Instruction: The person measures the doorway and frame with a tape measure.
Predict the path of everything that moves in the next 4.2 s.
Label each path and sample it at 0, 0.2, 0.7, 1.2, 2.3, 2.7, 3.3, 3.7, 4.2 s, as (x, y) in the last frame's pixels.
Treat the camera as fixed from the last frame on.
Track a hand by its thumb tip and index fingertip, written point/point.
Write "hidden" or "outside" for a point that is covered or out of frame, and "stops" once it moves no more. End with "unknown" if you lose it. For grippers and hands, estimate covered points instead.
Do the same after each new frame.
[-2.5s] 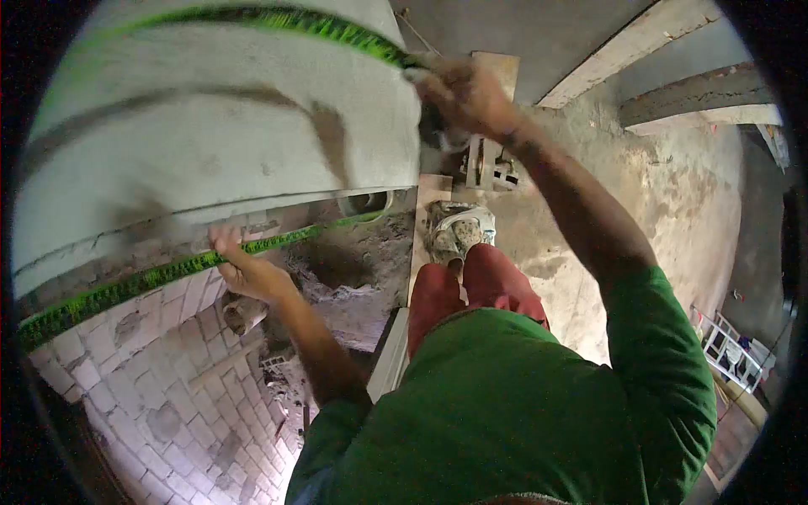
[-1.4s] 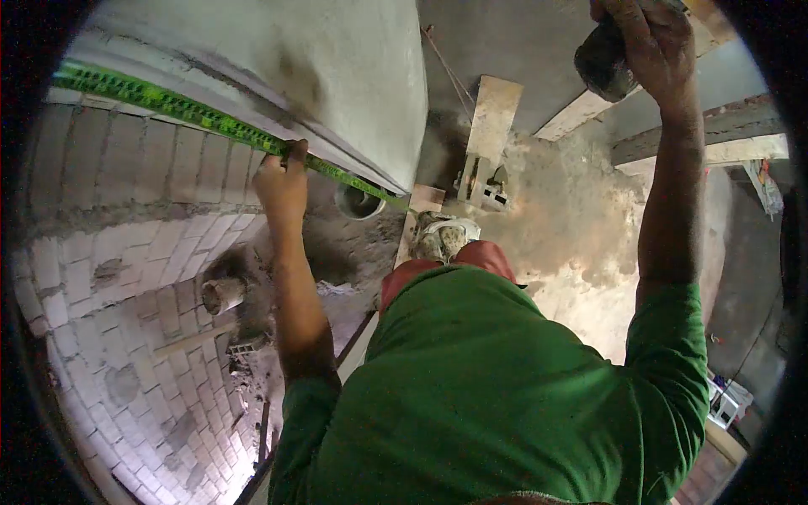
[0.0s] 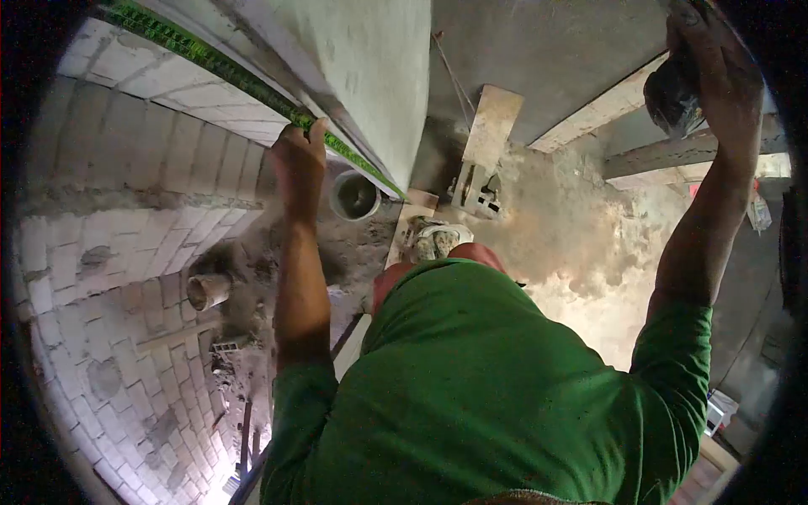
tape measure with green blade and black case: (673, 96) (681, 101) (689, 115) (711, 104) hidden hidden hidden hidden hidden
left hand: (325, 123)/(302, 137) (329, 131)/(309, 130) (317, 136)/(313, 138) (333, 125)/(315, 142) (324, 140)/(299, 150) unknown
right hand: (694, 16)/outside (701, 33)/(689, 10) (707, 41)/(693, 25) unknown

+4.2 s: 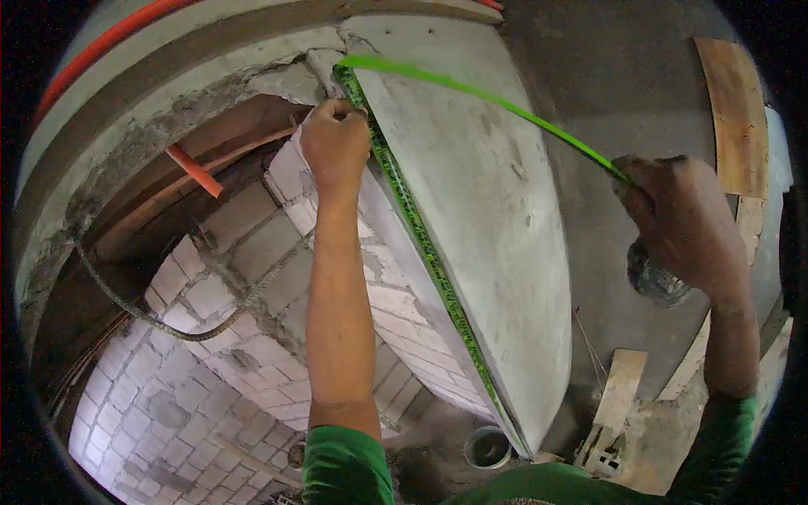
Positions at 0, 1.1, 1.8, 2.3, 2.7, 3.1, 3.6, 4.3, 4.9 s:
tape measure with green blade and black case: (658, 269) (645, 281) (647, 278) (653, 275) (652, 273) (655, 274) (659, 272) (620, 302) (535, 349)
small thin marking pencil: (641, 193) (633, 209) (627, 199) (632, 190) (631, 189) (636, 193) (639, 192) (605, 225) (529, 289)
left hand: (353, 111)/(352, 112) (354, 96)/(350, 120) (361, 98)/(363, 114) (366, 99)/(361, 108) (362, 99)/(362, 113) (363, 98)/(361, 110) (364, 100)/(361, 109) (357, 104)/(362, 115) (344, 101)/(346, 112)
right hand: (638, 188)/(635, 174) (626, 208)/(623, 192) (616, 195)/(622, 197) (621, 188)/(629, 191) (625, 184)/(629, 183) (626, 191)/(634, 192) (631, 189)/(635, 190) (594, 225)/(601, 226) (522, 287)/(527, 287)

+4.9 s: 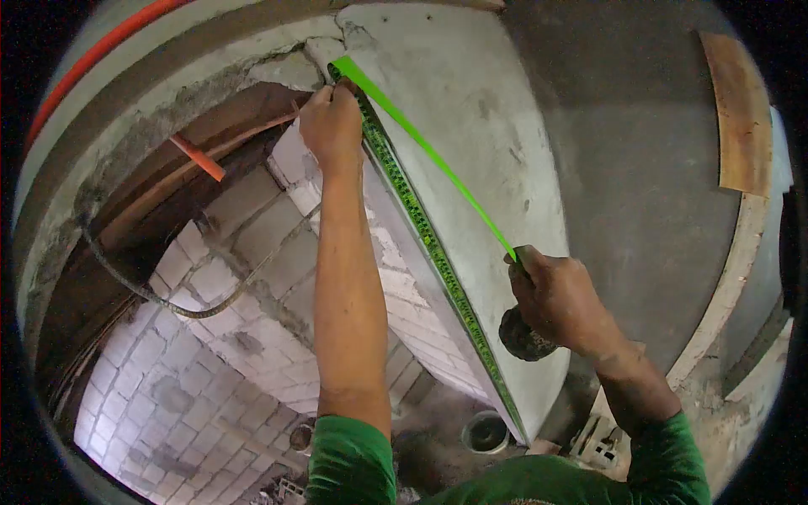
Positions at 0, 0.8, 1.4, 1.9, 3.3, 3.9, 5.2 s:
tape measure with green blade and black case: (528, 333) (520, 336) (495, 326) (489, 308) (492, 306) (481, 312) (473, 297)
small thin marking pencil: (524, 273) (522, 281) (506, 263) (399, 71) (509, 114) (376, 65) hidden
left hand: (341, 84)/(344, 94) (342, 89)/(344, 97) (342, 87)/(347, 103) (342, 90)/(349, 108) (344, 94)/(355, 105) (340, 99)/(350, 107) (340, 101)/(349, 106)
right hand: (517, 270)/(522, 270) (515, 280)/(515, 276) (498, 270)/(497, 259) (407, 76)/(394, 66) (517, 118)/(513, 113) (392, 64)/(384, 58) (460, 57)/(465, 56)

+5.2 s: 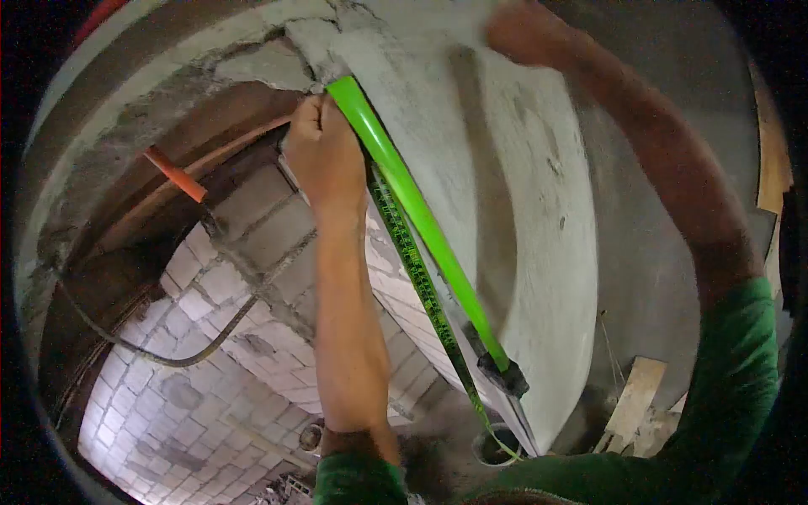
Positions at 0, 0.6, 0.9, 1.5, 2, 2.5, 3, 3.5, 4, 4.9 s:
tape measure with green blade and black case: (504, 375) (518, 391) (510, 397) (511, 390) (518, 397) (514, 401) (606, 432) (625, 430) (611, 458) (591, 467)
small thin marking pencil: hidden (455, 56) (369, 49) (362, 50) (568, 177) (495, 347) (599, 388) hidden hidden hidden
left hand: (328, 99)/(343, 104) (330, 98)/(341, 102) (324, 98)/(335, 101) (328, 97)/(335, 102) (328, 99)/(337, 111) (345, 96)/(346, 106) unknown
right hand: (494, 41)/(500, 41) (468, 68)/(452, 59) (408, 46)/(386, 41) (388, 46)/(378, 43) (541, 213)/(546, 203) (496, 359)/(499, 345) (602, 390)/(599, 392) (619, 419)/(616, 422) (612, 436)/(610, 439) (586, 453)/(584, 452)

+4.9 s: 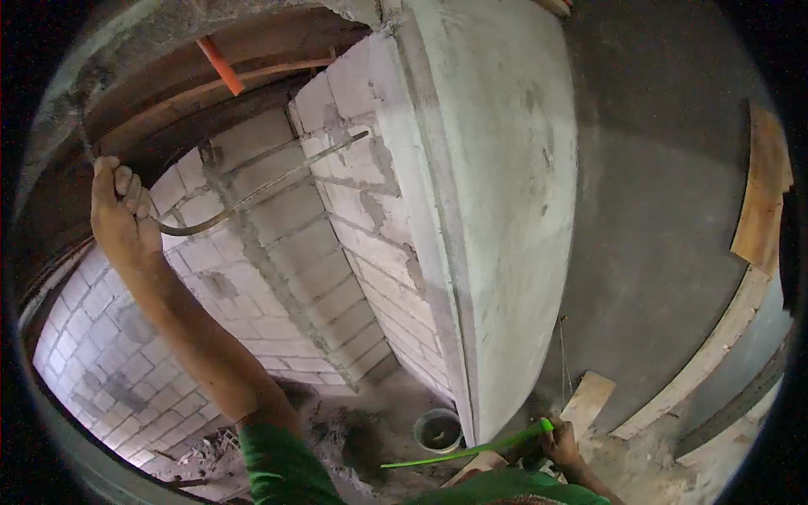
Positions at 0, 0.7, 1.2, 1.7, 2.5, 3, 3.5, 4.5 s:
tape measure with green blade and black case: (545, 444) (546, 443) (545, 441) (544, 442) (492, 459) (498, 453) (497, 449) (531, 455)
left hand: (106, 162)/(113, 162) (104, 163)/(115, 159) (104, 164)/(116, 158) (118, 167)/(123, 159) (119, 154)/(121, 142) (140, 151)/(134, 140) (109, 151)/(120, 150) (112, 162)/(121, 158)
right hand: (542, 429)/(540, 428) (546, 423)/(542, 429) (542, 427)/(541, 428) (540, 425)/(541, 427) (475, 436)/(474, 435) (474, 429)/(472, 428) (484, 430)/(482, 420) (525, 433)/(524, 426)

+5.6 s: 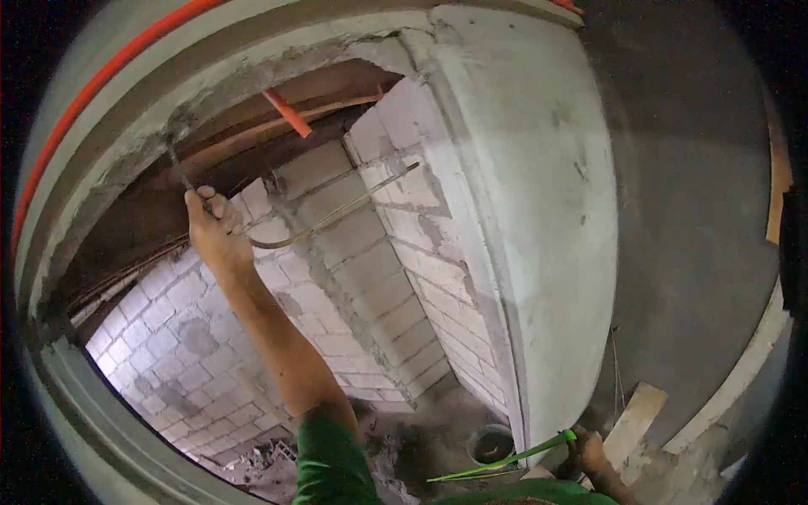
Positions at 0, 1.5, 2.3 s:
tape measure with green blade and black case: (571, 460) (552, 462) (567, 456)
left hand: (190, 193)/(207, 192) (176, 159)/(191, 156) (181, 158)/(192, 157)
right hand: (567, 442)/(568, 434) (543, 440)/(542, 435) (558, 431)/(559, 428)

